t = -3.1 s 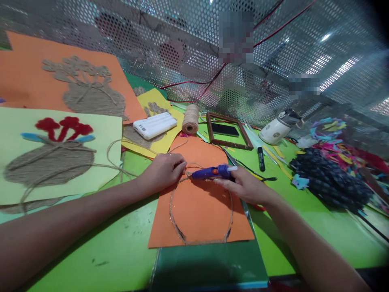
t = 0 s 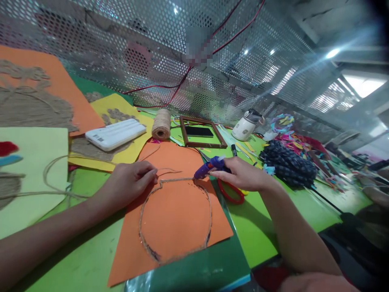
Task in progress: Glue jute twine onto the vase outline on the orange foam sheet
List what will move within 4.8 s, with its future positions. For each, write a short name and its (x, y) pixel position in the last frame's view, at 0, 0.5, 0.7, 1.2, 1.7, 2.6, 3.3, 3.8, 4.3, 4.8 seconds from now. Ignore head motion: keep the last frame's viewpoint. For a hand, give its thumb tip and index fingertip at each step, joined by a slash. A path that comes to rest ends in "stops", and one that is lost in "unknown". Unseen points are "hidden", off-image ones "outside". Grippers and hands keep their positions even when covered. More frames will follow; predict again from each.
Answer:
blue hot glue gun: (210, 165) (188, 171) (186, 170) (206, 165) (213, 164) (213, 164) (214, 164) (213, 166) stops
right hand: (211, 174)/(217, 177) (187, 180)/(195, 184) (183, 180)/(192, 185) (206, 176)/(208, 178) (212, 174)/(211, 174) (213, 174)/(212, 172) (214, 173)/(213, 173) (212, 175)/(214, 175) stops

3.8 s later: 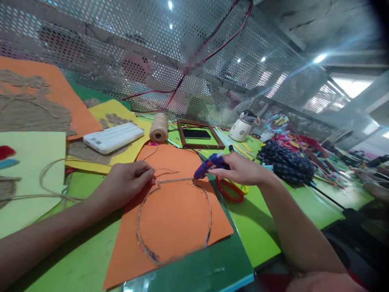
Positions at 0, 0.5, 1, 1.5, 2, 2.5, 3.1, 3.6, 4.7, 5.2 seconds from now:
blue hot glue gun: (210, 164) (211, 164) (209, 164) (197, 168) (184, 169) (203, 165) (210, 163) (228, 138) (207, 146) (212, 151)
strand of jute twine: (161, 170) (160, 170) (160, 169) (160, 169) (158, 170) (160, 170) (160, 169) (159, 169) (170, 169) (174, 172)
left hand: (155, 172)/(152, 182) (154, 173)/(153, 180) (154, 172)/(152, 181) (154, 173)/(153, 181) (153, 173)/(153, 182) (153, 173)/(153, 182) (155, 172)/(152, 181) (155, 170)/(151, 182) (161, 172)/(161, 176) unknown
right hand: (209, 172)/(211, 173) (210, 171)/(211, 173) (208, 172)/(211, 174) (195, 176)/(199, 178) (181, 180)/(190, 182) (202, 174)/(207, 178) (210, 172)/(213, 174) (227, 144)/(228, 151) (203, 160)/(201, 158) (201, 175)/(192, 178)

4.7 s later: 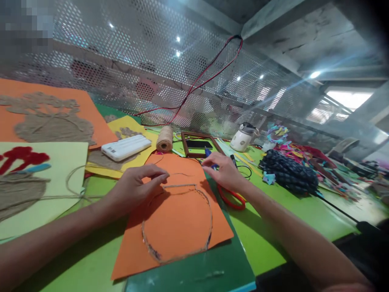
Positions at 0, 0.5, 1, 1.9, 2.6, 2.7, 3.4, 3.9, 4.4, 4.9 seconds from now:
strand of jute twine: (174, 174) (178, 177) (178, 179) (181, 185) stops
right hand: (205, 167)/(203, 165) (203, 181)/(194, 183) (195, 186)/(195, 186) (197, 184)/(199, 188) (200, 184)/(199, 189) (200, 184)/(198, 187) (199, 187)/(197, 192) (199, 188)/(197, 192) (199, 189)/(200, 194) (202, 184)/(197, 187)

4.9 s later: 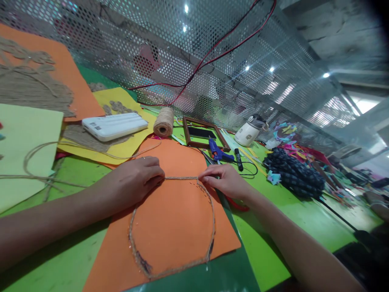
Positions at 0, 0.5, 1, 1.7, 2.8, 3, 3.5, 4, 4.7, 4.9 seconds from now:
strand of jute twine: (180, 178) (179, 178) (175, 179) (175, 179) (170, 180) (166, 180) (165, 180) (168, 180) stops
left hand: (161, 176)/(162, 183) (161, 176)/(162, 183) (162, 177)/(163, 184) (159, 179)/(160, 186) (155, 184)/(159, 190) (154, 186)/(159, 190) (154, 181)/(155, 188) (153, 184)/(155, 189) stops
right hand: (204, 179)/(198, 181) (205, 173)/(204, 169) (198, 185)/(186, 176) (196, 184)/(186, 180) (194, 182)/(180, 178) (194, 190)/(173, 181) (192, 193)/(170, 182) (196, 187)/(175, 175) (201, 185)/(182, 171) (201, 185)/(182, 172)

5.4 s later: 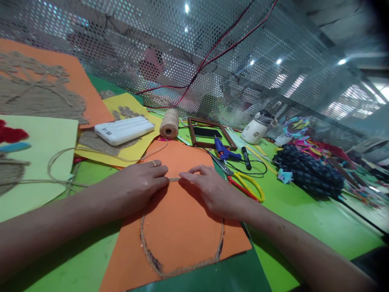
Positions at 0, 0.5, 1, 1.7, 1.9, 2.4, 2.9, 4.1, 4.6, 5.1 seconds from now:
strand of jute twine: (174, 179) (183, 179) (184, 178) (185, 178) (184, 178) (183, 176) (182, 179) (169, 180) stops
scissors with red and yellow handles: (238, 179) (238, 179) (238, 179) (238, 179) (238, 179) (238, 179) (249, 193) (217, 183) (213, 183) hidden
left hand: (162, 184)/(161, 191) (161, 184)/(162, 189) (159, 185)/(160, 192) (161, 182)/(155, 192) (163, 182)/(158, 189) (164, 176)/(161, 180) (164, 177)/(163, 182) stops
right hand: (201, 191)/(179, 178) (213, 182)/(196, 169) (217, 180)/(200, 167) (222, 176)/(207, 169) (229, 165)/(219, 159) (271, 133)/(270, 141) (240, 184)/(233, 169) (231, 190)/(216, 181) (227, 191)/(216, 187) unknown

